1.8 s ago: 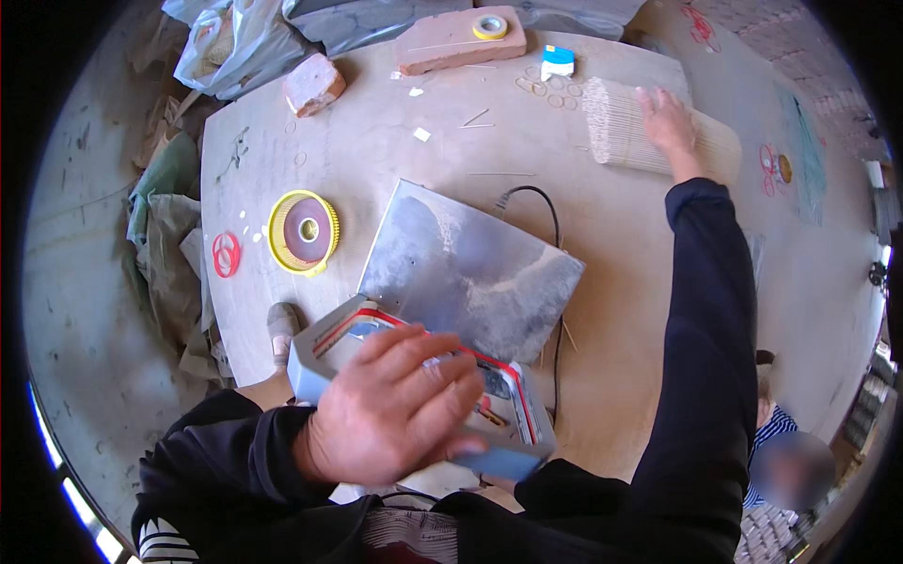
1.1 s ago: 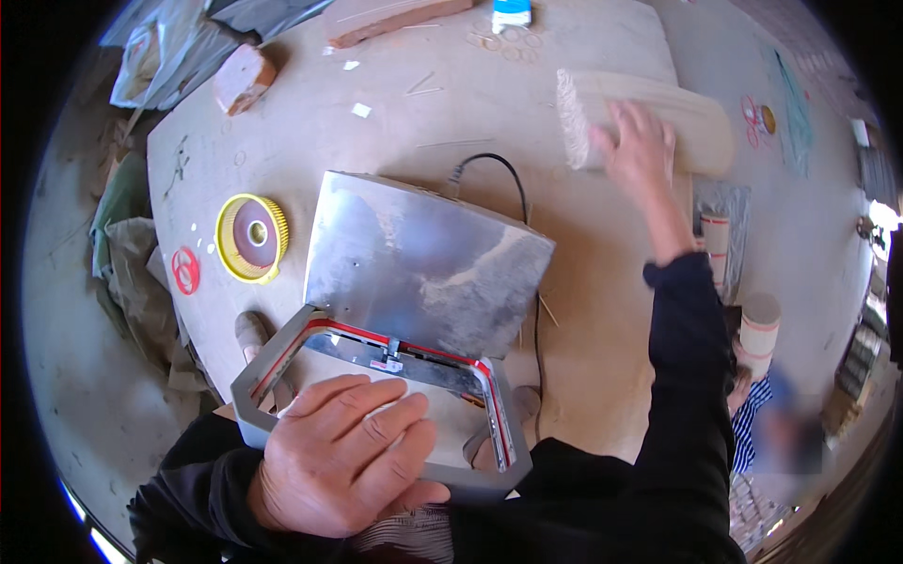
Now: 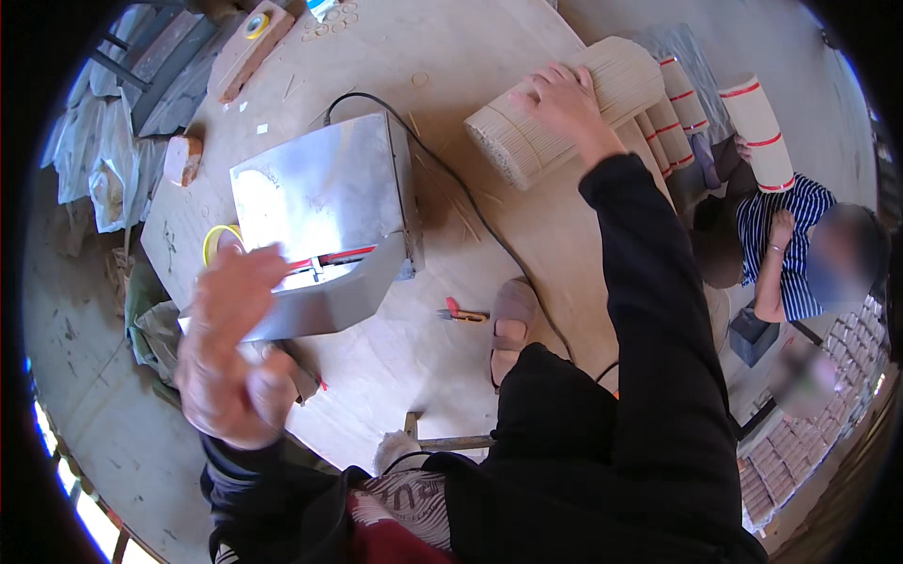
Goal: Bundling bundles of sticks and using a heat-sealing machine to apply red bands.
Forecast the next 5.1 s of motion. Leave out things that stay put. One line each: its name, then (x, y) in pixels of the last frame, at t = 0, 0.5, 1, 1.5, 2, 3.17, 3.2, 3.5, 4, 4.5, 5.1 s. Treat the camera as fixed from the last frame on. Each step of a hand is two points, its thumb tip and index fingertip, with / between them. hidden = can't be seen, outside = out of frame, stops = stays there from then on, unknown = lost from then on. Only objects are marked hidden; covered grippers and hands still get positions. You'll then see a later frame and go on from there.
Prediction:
cylindrical bundle of pale wooden sticks: (567, 111) (609, 164) (609, 176) (686, 167) (296, 532) (363, 394) (373, 394) (383, 410) (387, 423) (251, 541) (242, 530)
left hand: (300, 336)/(275, 271) (578, 158)/(547, 119) (598, 244)/(592, 178) unknown
right hand: (520, 96)/(536, 70) (645, 195)/(634, 191) (652, 204)/(621, 172) (759, 230)/(684, 176) (290, 554)/(245, 460) (360, 362)/(347, 367) (368, 362)/(354, 364) (377, 375)/(368, 379) (370, 402)/(357, 406) outside/(238, 539) unknown

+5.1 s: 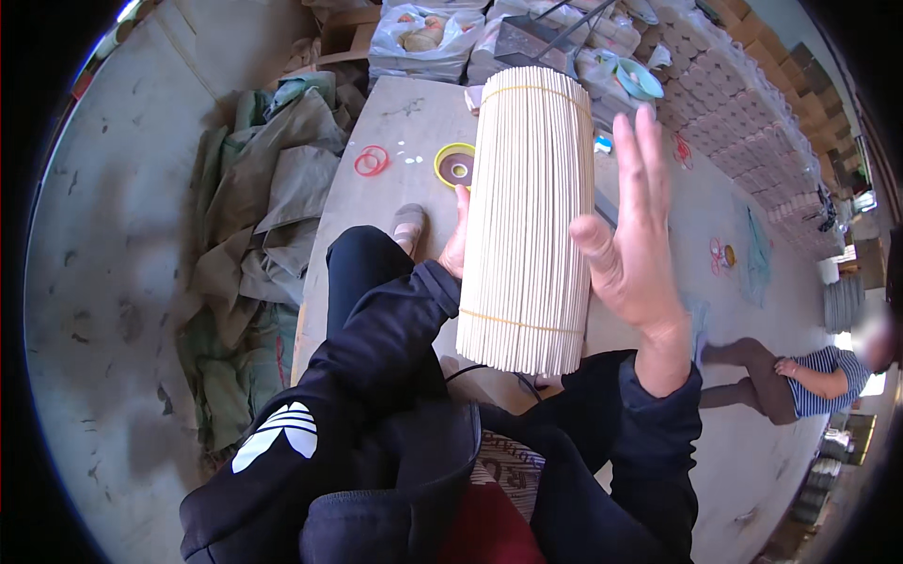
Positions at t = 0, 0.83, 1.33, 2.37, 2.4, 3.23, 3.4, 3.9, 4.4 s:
cylindrical bundle of pale wooden sticks: (528, 219) (540, 233) (560, 254) (535, 260) (534, 261) (529, 276) (529, 267) stops
left hand: (457, 182)/(526, 182) (469, 192)/(537, 192) (505, 203)/(560, 232) (531, 246)/(523, 227) (529, 248)/(521, 228) (531, 260)/(522, 254) (530, 250)/(520, 245) (532, 244)/(521, 240) (539, 243)/(529, 238)
right hand: (566, 233)/(626, 124) (493, 272)/(545, 172) (630, 256)/(592, 245) (567, 271)/(555, 252) (565, 272)/(553, 254) (556, 280)/(545, 275) (553, 270)/(545, 269) stops

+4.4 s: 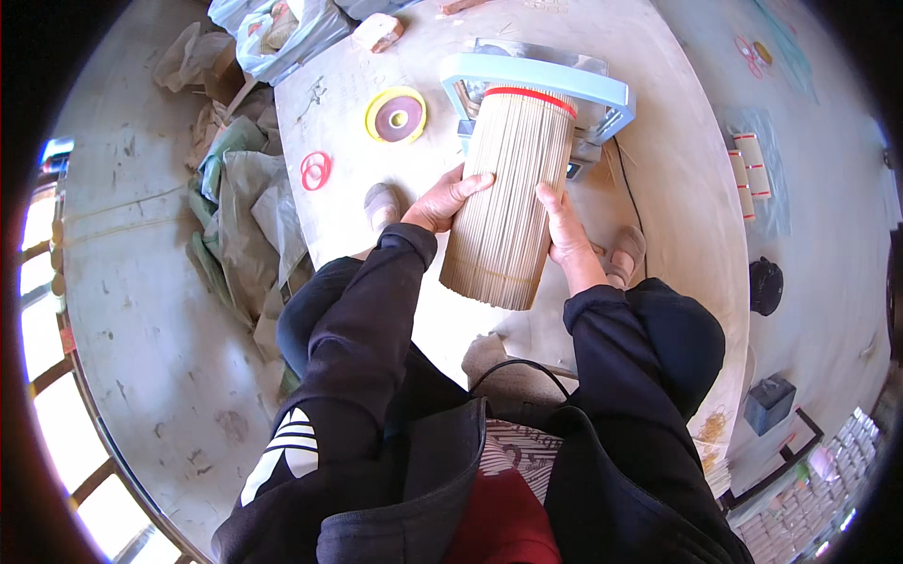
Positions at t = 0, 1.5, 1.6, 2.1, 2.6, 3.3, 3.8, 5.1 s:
cylindrical bundle of pale wooden sticks: (509, 195) (510, 190) (512, 190) (513, 190) (525, 120) (531, 111) stops
left hand: (493, 175)/(496, 159) (504, 223)/(472, 179) (506, 225)/(474, 179) (505, 222)/(476, 184) (519, 138)/(488, 122) (526, 117)/(512, 108) (526, 120)/(513, 114) (516, 123)/(507, 112)
right hand: (539, 185)/(535, 175) (526, 211)/(527, 208) (527, 212)/(528, 208) (531, 211)/(539, 208) (547, 132)/(549, 134) (551, 116)/(560, 121) (540, 147)/(566, 148) (543, 135)/(567, 129)

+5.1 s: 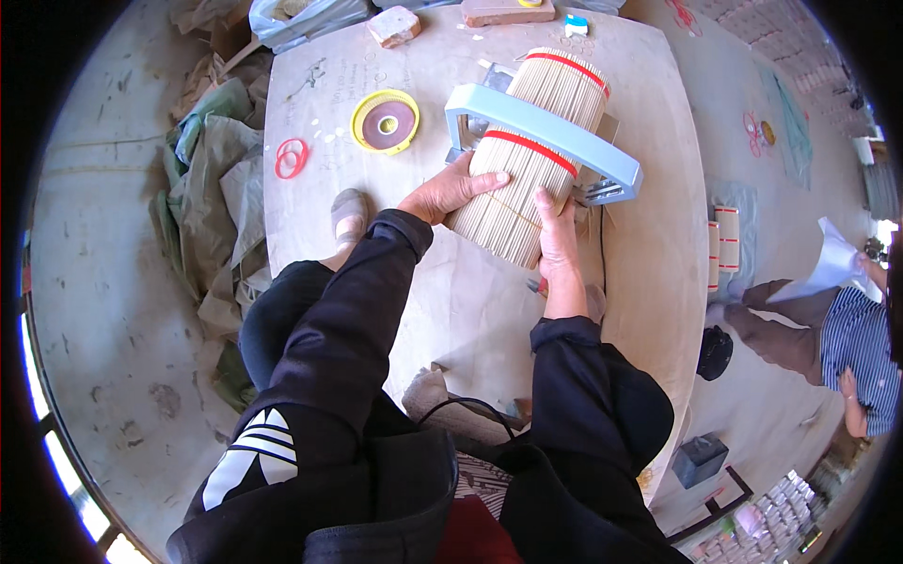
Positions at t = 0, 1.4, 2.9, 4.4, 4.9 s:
cylindrical bundle of pale wooden sticks: (531, 155) (501, 208) (656, 374) (424, 288) (421, 292)
left hand: (514, 176)/(505, 152) (485, 240)/(484, 218) (467, 530)/(515, 402) (366, 293)/(409, 206) (386, 289)/(404, 221)
right hand: (536, 188)/(559, 181) (530, 243)/(515, 229) (759, 551)/(801, 337) (460, 305)/(481, 221) (445, 307)/(472, 235)

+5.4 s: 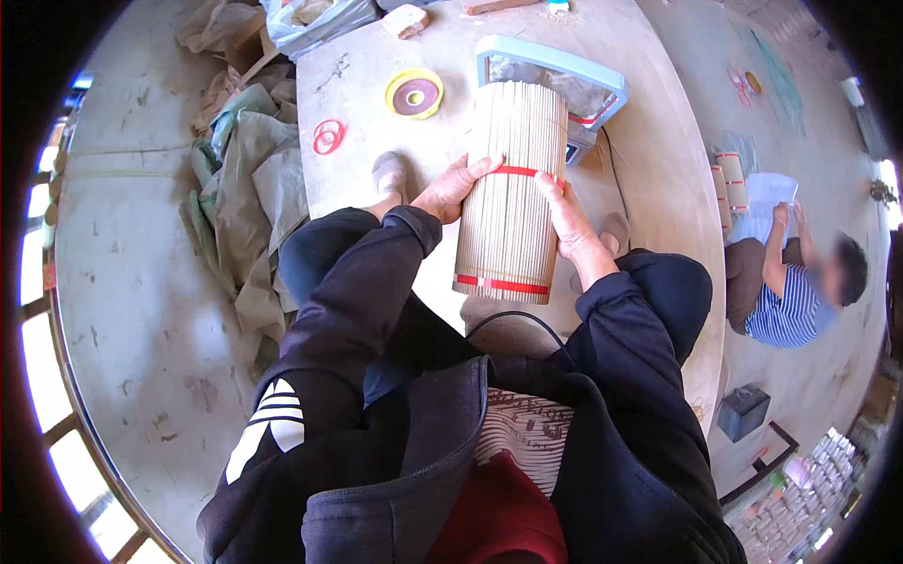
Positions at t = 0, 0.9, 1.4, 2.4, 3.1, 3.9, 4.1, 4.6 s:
cylindrical bundle of pale wooden sticks: (512, 188) (523, 155) (522, 159) (522, 160) (521, 161) (509, 198) (504, 216) (497, 260)
left hand: (501, 158)/(496, 158) (517, 125)/(506, 127) (519, 126)/(510, 127) (523, 128)/(518, 129) (518, 131)/(513, 131) (501, 142)/(511, 164) (489, 158)/(503, 179) (484, 207)/(496, 232)
right hand: (538, 174)/(531, 173) (543, 143)/(541, 142) (542, 150)/(547, 154) (546, 152)/(546, 155) (544, 153)/(542, 152) (549, 154)/(521, 167) (539, 163)/(513, 179) (523, 217)/(503, 214)

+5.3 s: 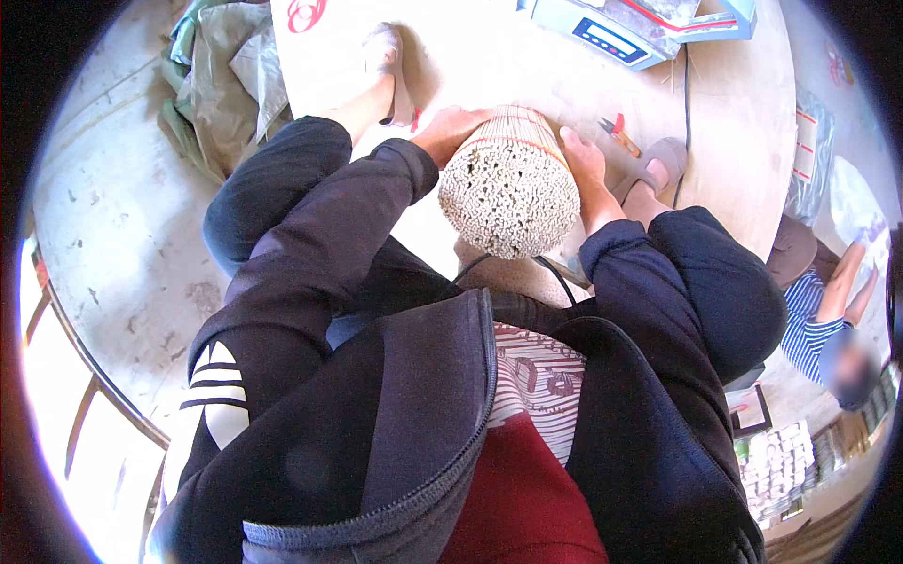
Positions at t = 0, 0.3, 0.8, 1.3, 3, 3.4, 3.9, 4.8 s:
left hand: (496, 135)/(508, 119) (489, 131)/(501, 119) (493, 134)/(503, 120) (497, 115)/(501, 124) (493, 107)/(484, 125) (493, 117)/(482, 118) (475, 131)/(480, 123) (470, 134)/(474, 125)
right hand: (563, 128)/(569, 147) (563, 127)/(570, 143) (563, 127)/(563, 146) (562, 118)/(565, 129) (536, 94)/(545, 102) (531, 94)/(538, 105) (570, 135)/(561, 150) (573, 149)/(572, 166)

